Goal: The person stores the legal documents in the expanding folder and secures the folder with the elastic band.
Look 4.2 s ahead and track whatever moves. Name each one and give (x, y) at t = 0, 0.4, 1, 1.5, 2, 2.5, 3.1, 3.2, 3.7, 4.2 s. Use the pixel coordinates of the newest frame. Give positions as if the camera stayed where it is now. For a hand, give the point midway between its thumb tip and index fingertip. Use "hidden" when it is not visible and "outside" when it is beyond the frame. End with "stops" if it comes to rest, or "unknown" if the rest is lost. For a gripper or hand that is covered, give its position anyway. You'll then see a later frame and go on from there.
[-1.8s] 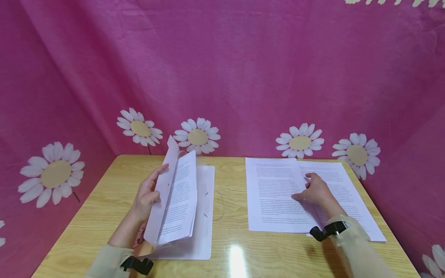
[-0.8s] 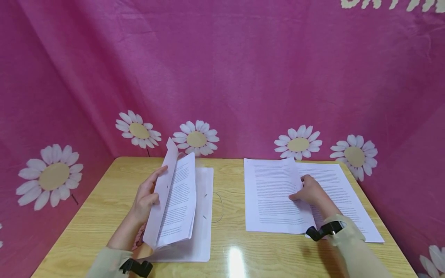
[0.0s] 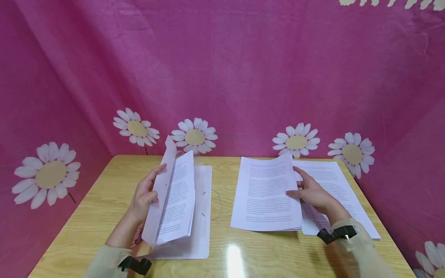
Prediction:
stack of printed white documents: (267, 193) (267, 194) (269, 191) (262, 185) (247, 185) (236, 187) (227, 188) (225, 189) (216, 191) (211, 193)
right hand: (289, 177) (289, 180) (291, 178) (286, 172) (271, 168) (261, 167) (252, 168) (251, 167) (241, 169) (234, 172)

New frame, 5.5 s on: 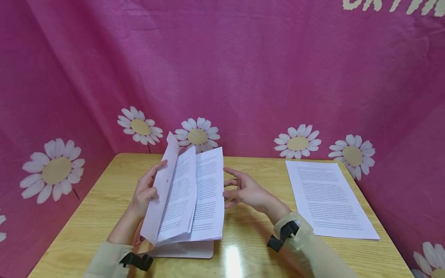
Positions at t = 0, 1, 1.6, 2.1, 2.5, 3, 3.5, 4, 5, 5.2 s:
right hand: (226, 178) (215, 180) (212, 181) (209, 182) (208, 183) (207, 184) (225, 182) (273, 180) (328, 180) (334, 183)

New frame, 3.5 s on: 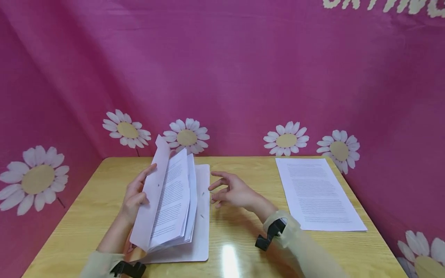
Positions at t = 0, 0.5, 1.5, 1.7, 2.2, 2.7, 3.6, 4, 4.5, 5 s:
stack of printed white documents: (316, 192) (316, 192) (316, 192) (316, 192) (316, 192) (314, 194) (308, 198) (306, 198) (302, 201) (296, 196)
right hand: (215, 182) (262, 178) (317, 176) (322, 178) (329, 184) (331, 185) (325, 182) (324, 183) (320, 184) (313, 176)

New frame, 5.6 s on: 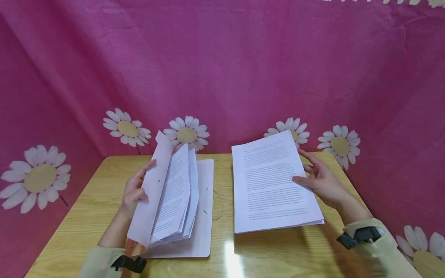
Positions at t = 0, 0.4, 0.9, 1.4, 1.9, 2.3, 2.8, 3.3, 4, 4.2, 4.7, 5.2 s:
stack of printed white documents: (271, 184) (251, 186) (234, 188) (230, 187) (228, 185) (225, 188) (222, 190) (213, 190) (210, 192) stops
right hand: (294, 162) (274, 162) (256, 164) (250, 163) (251, 160) (246, 165) (245, 166) (235, 169) (225, 172) (222, 173) (225, 179) (222, 178)

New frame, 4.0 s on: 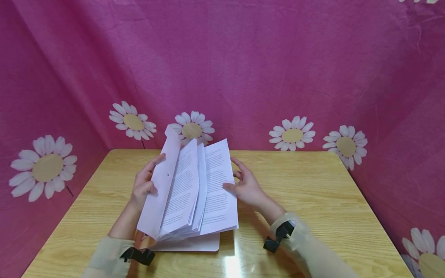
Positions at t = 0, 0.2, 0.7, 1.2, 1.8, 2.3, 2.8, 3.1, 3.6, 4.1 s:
right hand: (229, 169) (226, 170) (230, 176) (226, 175) (229, 174) (222, 177) (216, 179) (215, 180) (218, 182) (229, 182)

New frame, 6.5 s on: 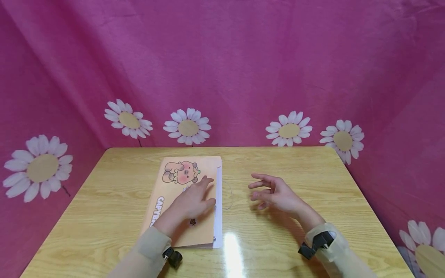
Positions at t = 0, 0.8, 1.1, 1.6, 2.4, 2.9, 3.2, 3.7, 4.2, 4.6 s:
left hand: (217, 187) (189, 195) (190, 197) (193, 201) stops
right hand: (254, 182) (243, 183) (240, 184) (239, 186) (226, 193) (224, 191) (221, 192) (218, 185) (214, 191) (213, 189)

